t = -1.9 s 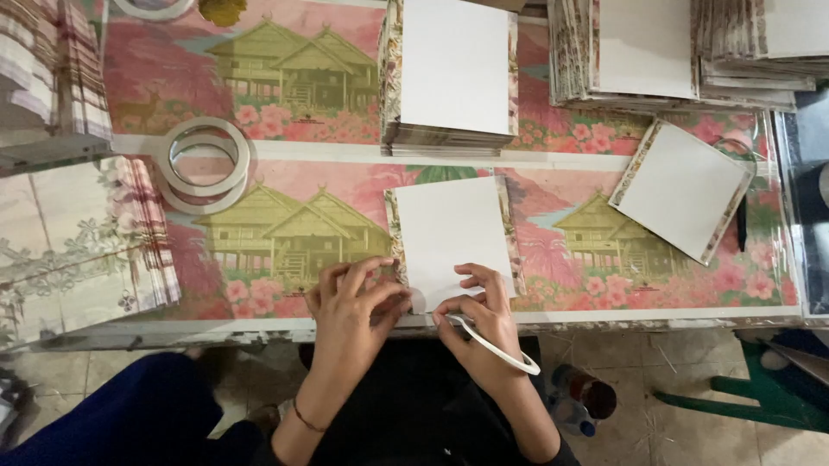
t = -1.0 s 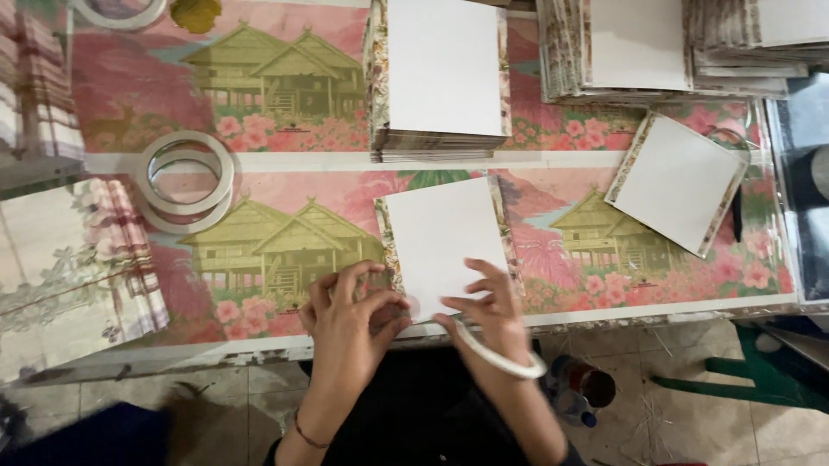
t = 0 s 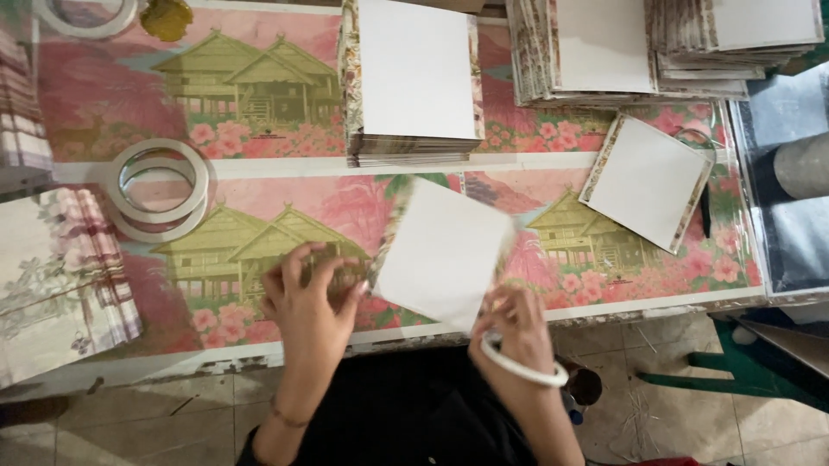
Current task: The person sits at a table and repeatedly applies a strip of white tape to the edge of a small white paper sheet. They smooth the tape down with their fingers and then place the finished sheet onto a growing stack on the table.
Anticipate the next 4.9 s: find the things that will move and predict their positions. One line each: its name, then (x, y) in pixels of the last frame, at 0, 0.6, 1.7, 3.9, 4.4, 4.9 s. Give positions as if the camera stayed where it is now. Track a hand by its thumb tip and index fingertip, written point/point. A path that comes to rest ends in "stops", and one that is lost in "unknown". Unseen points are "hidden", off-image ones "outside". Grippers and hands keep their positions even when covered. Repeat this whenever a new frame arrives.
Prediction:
white tape roll: (523, 362) (480, 376) (550, 321) (483, 370) (483, 394) (498, 365)
white sheet with floral borders: (442, 252) (448, 240) (448, 243) (472, 233) (455, 245) (458, 244)
left hand: (365, 289)/(351, 269) (417, 308)/(413, 293) (422, 323)/(408, 305) (427, 292)/(419, 279) (422, 315)/(410, 294) (419, 326)/(418, 301)
right hand: (478, 335)/(478, 329) (417, 353)/(419, 320) (485, 307)/(508, 262) (421, 346)/(447, 308) (435, 349)/(430, 326) (446, 324)/(446, 325)

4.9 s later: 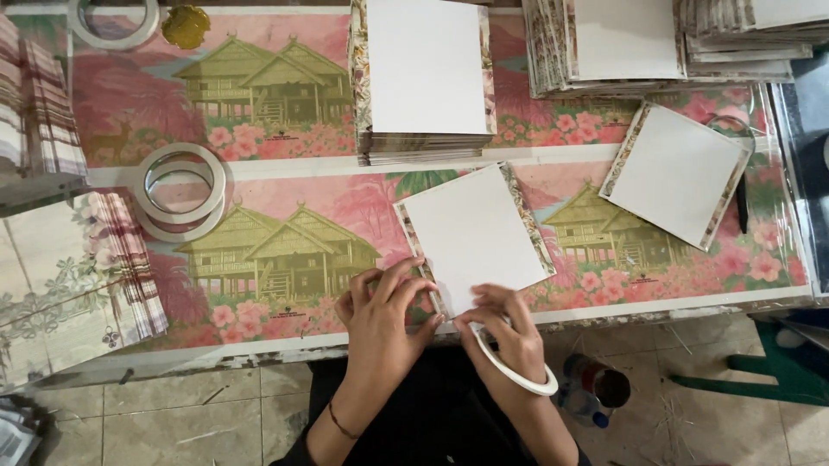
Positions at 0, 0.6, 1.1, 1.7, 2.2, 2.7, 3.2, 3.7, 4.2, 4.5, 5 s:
white tape roll: (516, 362) (521, 360) (520, 354) (523, 348) (520, 385) (520, 370) (519, 365) (522, 360) stops
left hand: (436, 322)/(434, 296) (440, 319)/(439, 312) (446, 319)/(437, 314) (446, 316)/(438, 313) (444, 326)/(446, 322) (447, 334)/(443, 331) (449, 330)/(441, 322) (445, 320)/(446, 317) (450, 320)/(445, 317) stops
right hand: (462, 320)/(461, 321) (470, 312)/(469, 313) (466, 310)/(468, 315) (465, 314)/(468, 311) (461, 337)/(461, 335) (470, 323)/(469, 324) stops

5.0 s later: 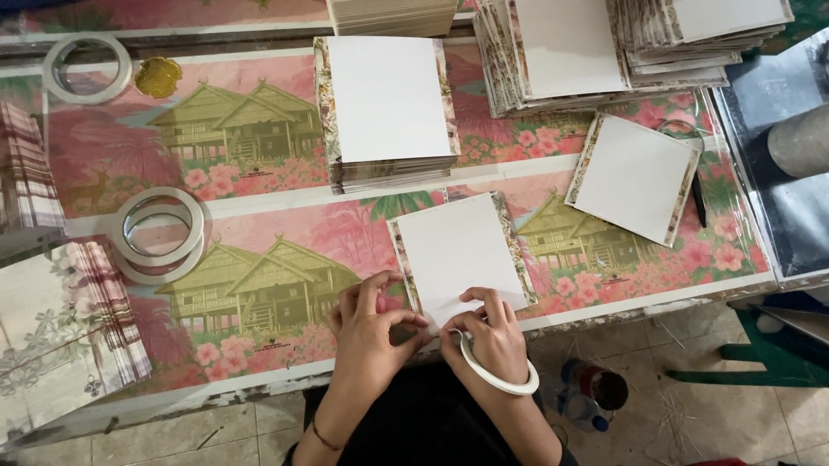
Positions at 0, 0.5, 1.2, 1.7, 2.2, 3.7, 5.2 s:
white tape roll: (500, 365) (507, 367) (493, 371) (500, 368) (504, 369) (513, 364) (495, 409)
left hand: (436, 337)/(427, 330) (428, 335)/(421, 328) (425, 333)/(421, 326) (427, 335)/(427, 335) (429, 338)/(419, 324) (445, 321)/(439, 303) (417, 310)/(412, 294)
right hand: (450, 329)/(452, 333) (445, 341)/(448, 339) (438, 325)/(442, 327) (446, 330)/(451, 333) (450, 331)/(452, 330) (464, 337)/(464, 333) (445, 358)/(441, 346)

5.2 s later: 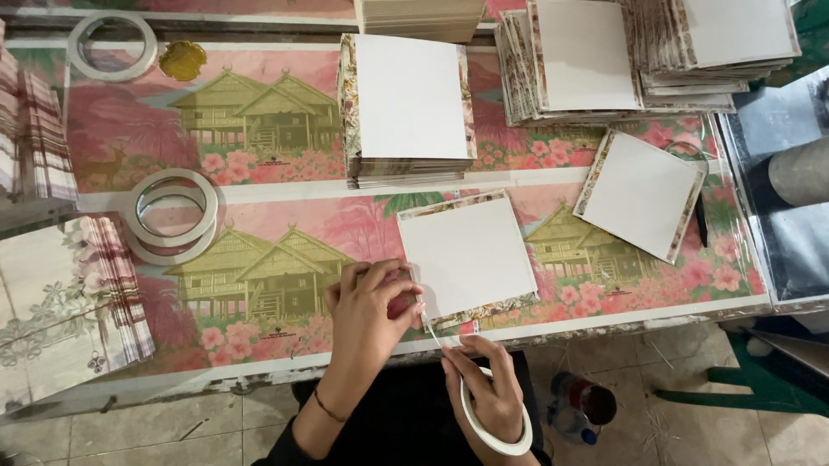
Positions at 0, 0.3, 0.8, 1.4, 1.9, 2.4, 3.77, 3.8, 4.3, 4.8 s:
white tape roll: (496, 412) (495, 409) (505, 364) (536, 351) (592, 330) (578, 339) (601, 350) (601, 353) (606, 400) (684, 366)
white sheet with floral borders: (468, 260) (467, 258) (464, 260) (463, 261) (464, 260) (457, 259) (464, 254) (464, 253) (480, 290) (598, 264)
left hand: (421, 310)/(417, 294) (426, 325)/(420, 295) (418, 323)/(421, 317) (428, 332)/(421, 323) (428, 332)/(420, 323) (414, 324)/(407, 315) (522, 307)/(507, 275) (522, 307)/(506, 276) (537, 361)/(516, 287) (504, 383)/(489, 326)
right hand: (449, 359)/(445, 346) (447, 356)/(443, 350) (445, 326)/(454, 326) (476, 325)/(483, 310) (546, 299)/(550, 299) (531, 307)/(539, 310) (553, 306)/(556, 299) (552, 309)/(556, 302) (574, 368)/(608, 351) (652, 318)/(717, 305)

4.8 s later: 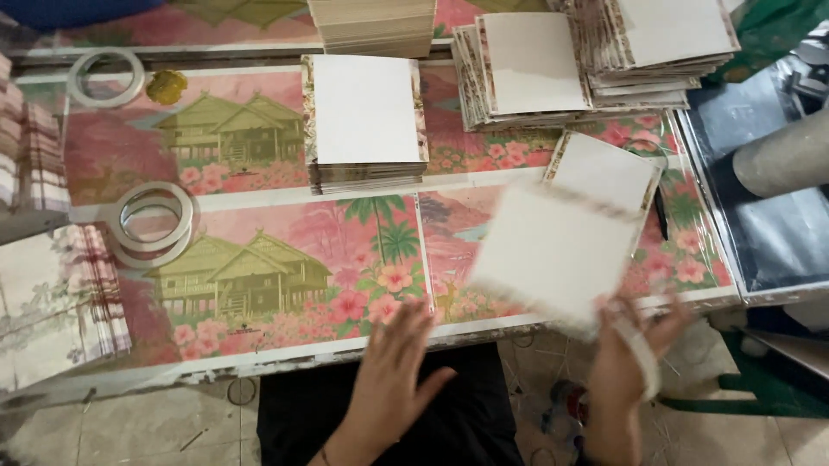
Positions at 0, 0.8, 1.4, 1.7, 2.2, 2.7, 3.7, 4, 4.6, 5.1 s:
white tape roll: (635, 355) (458, 325) (423, 344) (408, 351) (399, 353) (504, 328) (459, 364) (436, 361) (461, 353) (460, 343)
white sheet with floral borders: (554, 259) (590, 190) stops
white sheet with floral borders: (364, 109) (364, 127) (382, 261) (383, 261) (385, 261) (388, 263) (408, 258) (397, 254) stops
left hand: (454, 372)/(437, 317) (350, 192)/(355, 148) (341, 310)/(338, 302) (339, 317)/(333, 310) (343, 331)/(338, 314) (346, 332)/(338, 320) (393, 321)/(391, 305) (379, 314)/(376, 304) (392, 336)/(374, 304) (402, 331)/(376, 307)
right hand: (604, 308)/(664, 293) (409, 288)/(402, 287) (373, 321)/(372, 319) (354, 328)/(356, 326) (349, 325)/(349, 324) (454, 300)/(459, 300) (414, 331)/(419, 333) (387, 336)/(379, 318) (411, 325)/(413, 324) (406, 325)/(412, 323)

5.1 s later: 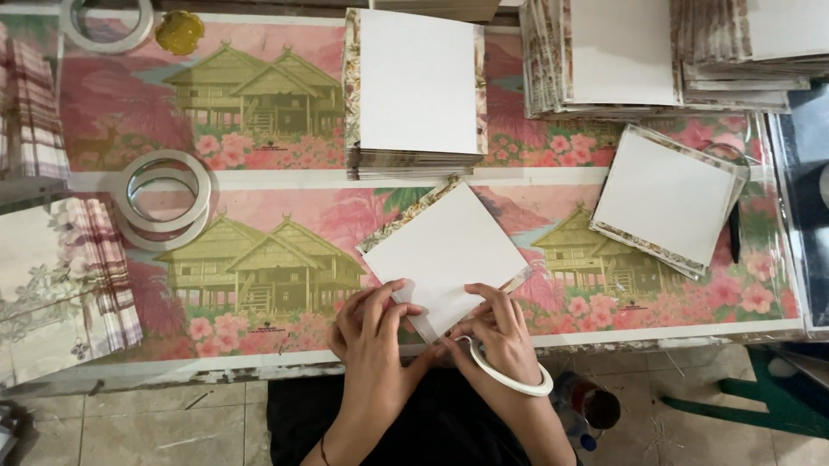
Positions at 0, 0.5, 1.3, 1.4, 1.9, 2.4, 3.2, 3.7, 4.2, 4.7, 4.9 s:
white tape roll: (510, 366) (583, 315) (572, 324) (570, 348) (472, 368) (464, 370) (490, 381) (474, 400) (479, 419) (491, 387) (491, 376)
white sheet with floral borders: (444, 263) (445, 262) (446, 270) (453, 279) (464, 261) stops
left hand: (447, 347)/(418, 317) (443, 346)/(424, 320) (437, 347)/(417, 329) (415, 346)/(397, 324) (416, 332)/(415, 318) (396, 322)/(416, 297) (414, 320)/(416, 294) (417, 332)/(415, 294) (413, 333)/(412, 300) (414, 341)/(415, 298) (413, 343)/(412, 307)
right hand: (450, 338)/(457, 338) (536, 285)/(538, 258) (536, 294)/(539, 293) (539, 318)/(533, 317) (432, 338)/(438, 344) (415, 343)/(421, 337) (415, 356)/(427, 332) (426, 361)/(427, 355) (427, 372)/(422, 365) (439, 343)/(442, 344) (436, 337)/(443, 341)

